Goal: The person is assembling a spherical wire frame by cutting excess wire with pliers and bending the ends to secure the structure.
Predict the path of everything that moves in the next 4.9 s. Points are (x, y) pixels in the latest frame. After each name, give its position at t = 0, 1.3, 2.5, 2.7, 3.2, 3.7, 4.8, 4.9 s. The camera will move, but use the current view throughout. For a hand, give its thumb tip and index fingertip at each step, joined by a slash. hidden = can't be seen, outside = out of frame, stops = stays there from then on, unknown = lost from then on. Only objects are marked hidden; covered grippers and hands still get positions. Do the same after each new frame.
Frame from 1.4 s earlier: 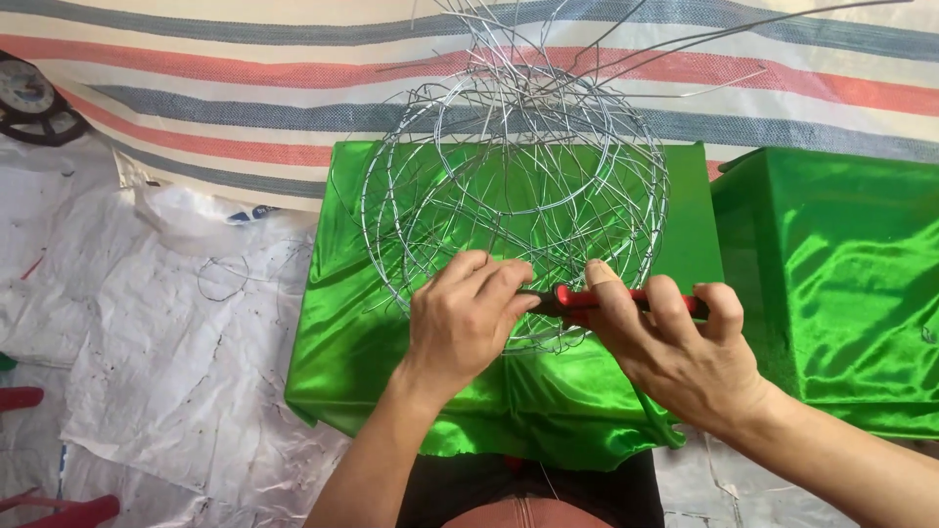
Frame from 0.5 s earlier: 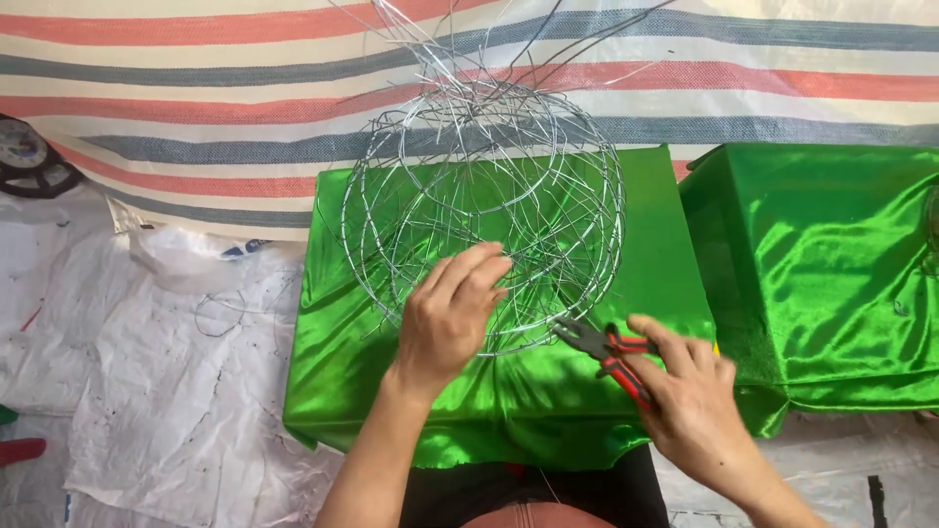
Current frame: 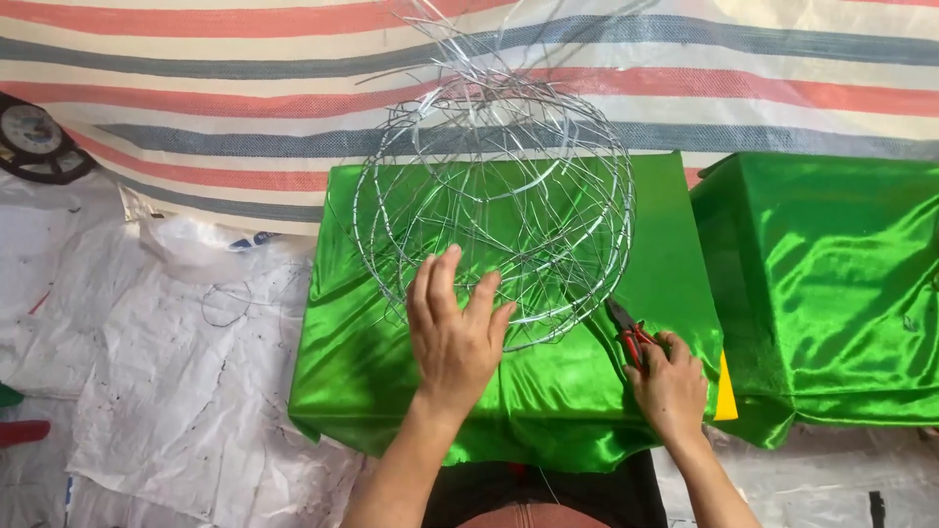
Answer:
red-handled pliers: (632, 339) (637, 349) (655, 342) (633, 410) (553, 369) (548, 357) (590, 365) (652, 343)
left hand: (513, 301)/(489, 274) (495, 290)/(490, 305) (495, 315)/(486, 301) (504, 314)/(492, 298) (501, 320)/(492, 314) (501, 315)/(494, 322) (494, 232)/(494, 206) (478, 253)/(470, 249)
right hand: (625, 371)/(644, 347) (485, 251)/(505, 255) (663, 365)/(655, 364) (638, 456)/(600, 401) (554, 439)/(544, 392) (552, 418)/(557, 399) (582, 424)/(577, 407) (626, 378)/(625, 369)

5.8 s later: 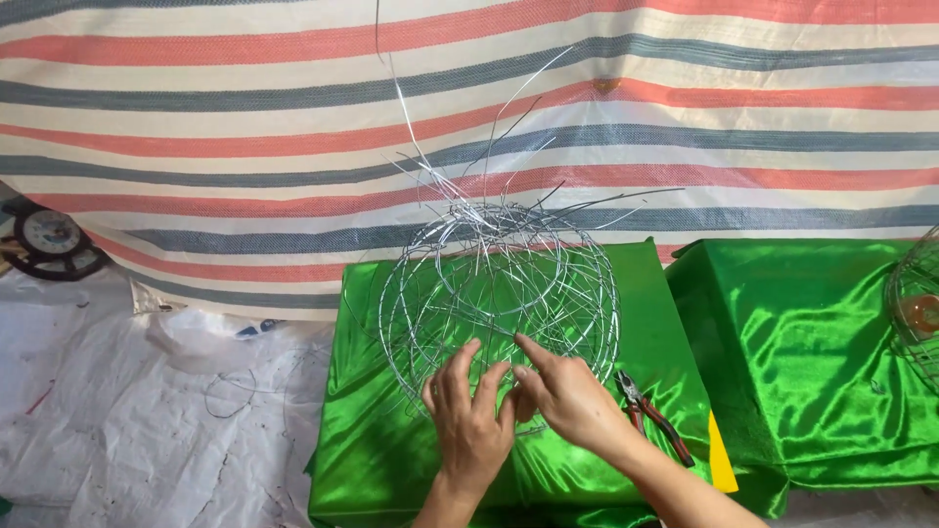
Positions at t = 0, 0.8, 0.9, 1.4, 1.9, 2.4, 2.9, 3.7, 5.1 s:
left hand: (517, 382)/(501, 363) (541, 382)/(524, 387) (538, 382)/(528, 386) (539, 387)/(528, 391) (536, 379)/(525, 386) (531, 379)/(523, 378) (537, 380)/(523, 373) (512, 344)/(515, 333) (498, 351)/(501, 334)
right hand: (515, 372)/(515, 334) (532, 362)/(527, 386) (525, 368)/(528, 381) (522, 359)/(528, 370) (513, 369)/(532, 363) (514, 361)/(531, 362) (512, 358)/(528, 356) (507, 346)/(504, 342) (531, 354)/(530, 332)

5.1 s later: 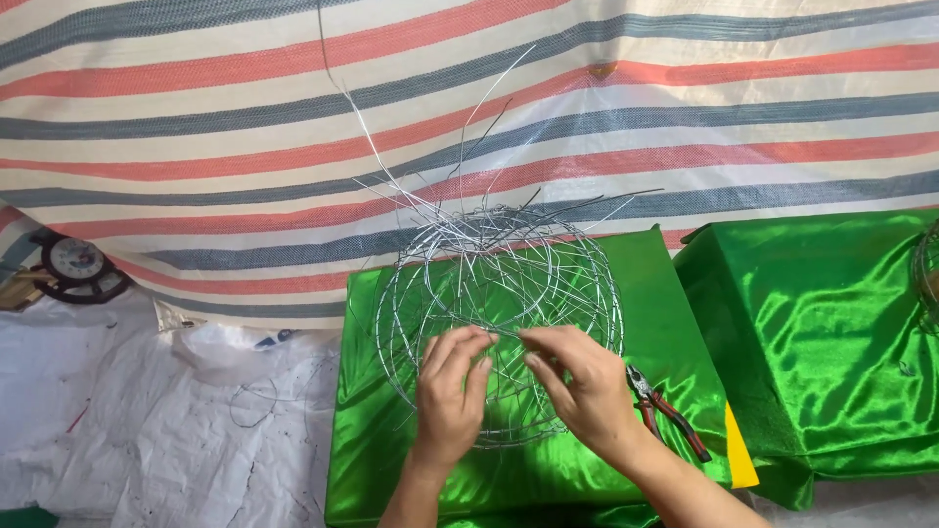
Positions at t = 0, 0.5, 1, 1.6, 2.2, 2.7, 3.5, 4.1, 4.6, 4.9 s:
spherical wire frame: (497, 327) (500, 325) (505, 326) (509, 328) (512, 330) (516, 330) (508, 331) stops
left hand: (489, 358)/(493, 340) (510, 362)/(497, 355) (509, 362)/(490, 353) (507, 361)/(496, 351) (513, 351)/(508, 349) (511, 349)/(512, 336) (499, 358)/(487, 334) (514, 396)/(506, 380) (502, 392)/(503, 369) (503, 392)/(500, 367)
right hand: (522, 360)/(519, 338) (505, 378)/(508, 381) (503, 374)/(503, 378) (512, 378)/(519, 383) (517, 366)/(522, 355) (553, 330)/(545, 319) (535, 360)/(536, 346) (518, 410)/(517, 398) (516, 411)/(523, 384) (516, 411)/(509, 390)

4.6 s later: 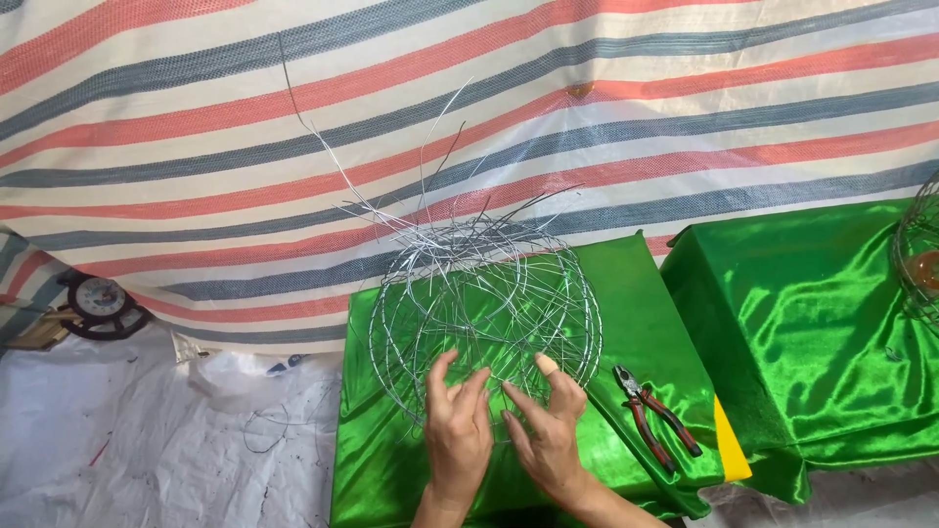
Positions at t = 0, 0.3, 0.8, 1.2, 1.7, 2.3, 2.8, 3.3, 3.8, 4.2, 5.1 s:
left hand: (484, 390)/(484, 368) (485, 390)/(481, 367) (490, 393)/(486, 370) (470, 391)/(475, 363) (482, 393)/(474, 358) (481, 408)/(477, 387) (532, 434)/(490, 387) (488, 400)/(474, 372) (502, 380)/(489, 386) (506, 383)/(494, 382) (503, 379)/(486, 354)
right hand: (502, 410)/(506, 383) (501, 409)/(491, 389) (501, 408)/(484, 393) (518, 391)/(509, 381) (484, 359)/(486, 336) (497, 378)/(494, 376) (499, 369)/(506, 379) (509, 365)/(494, 362) (490, 357)/(492, 348) (488, 339)/(488, 343) (487, 321)/(479, 295)

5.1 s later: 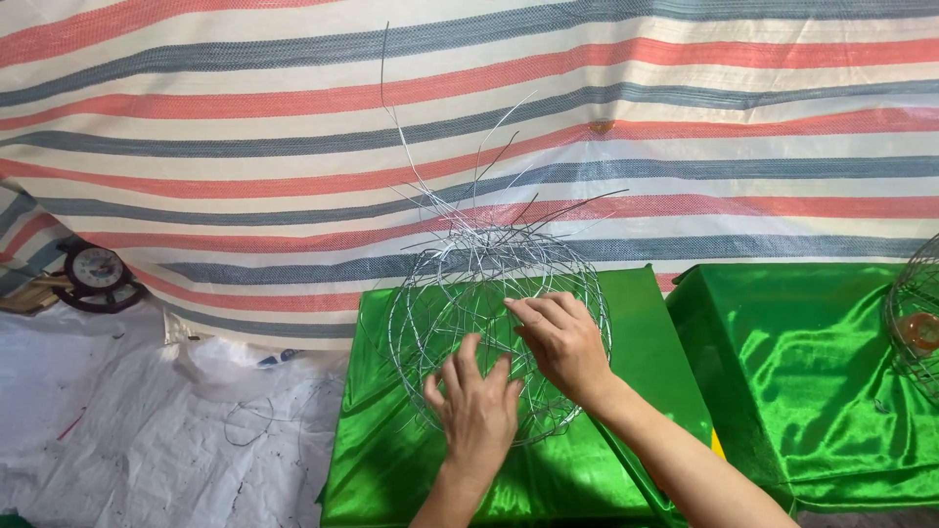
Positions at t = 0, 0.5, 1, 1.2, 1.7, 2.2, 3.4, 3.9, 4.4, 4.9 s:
left hand: (519, 386)/(505, 359) (515, 357)/(507, 357) (521, 372)/(515, 369) (521, 379)/(515, 376) (521, 383)/(515, 380) (518, 384)/(511, 382) (519, 375)/(507, 357) (518, 353)/(503, 310) (509, 345)/(507, 314) (499, 342)/(498, 315)
right hand: (515, 325)/(512, 299) (532, 310)/(512, 291) (525, 317)/(516, 300) (513, 322)/(513, 310) (518, 324)/(521, 315) (517, 331)/(508, 328) (508, 337)/(516, 328) (518, 332)/(513, 310) (515, 327)/(523, 308) (506, 324)/(510, 311)

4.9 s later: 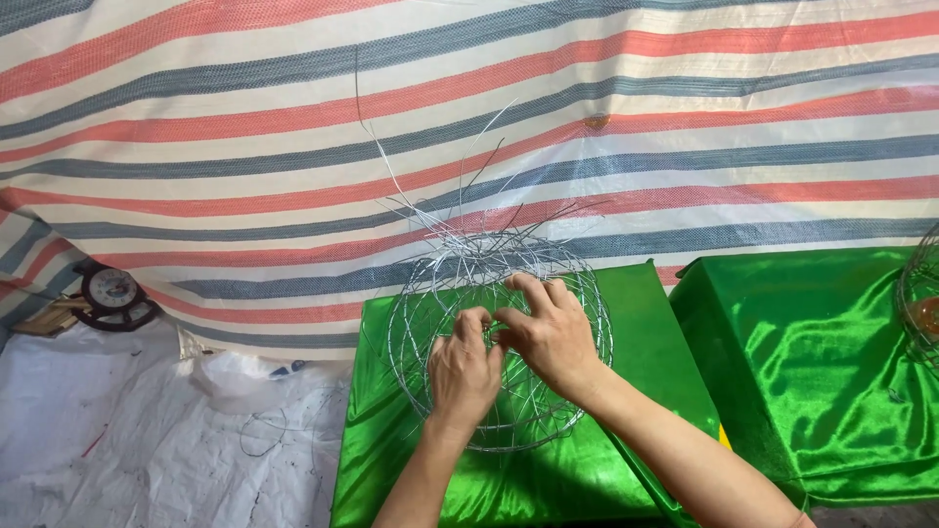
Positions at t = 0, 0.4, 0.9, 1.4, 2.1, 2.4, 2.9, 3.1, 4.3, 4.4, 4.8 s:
left hand: (492, 348)/(490, 321) (490, 346)/(485, 317) (495, 346)/(487, 317) (504, 347)/(497, 318) (502, 352)/(503, 319) (503, 352)/(504, 324) (519, 355)/(516, 334) (513, 354)/(511, 333) (511, 357)/(490, 320) (511, 355)/(486, 319) (504, 345)/(480, 305)
right hand: (498, 330)/(500, 316) (491, 330)/(498, 322) (495, 335)/(503, 335) (513, 392)/(511, 344) (512, 384)/(507, 331) (505, 384)/(516, 327) (527, 378)/(538, 325) (532, 382)/(525, 333) (528, 359)/(525, 376) (547, 363)/(531, 369) (523, 352)/(522, 349)

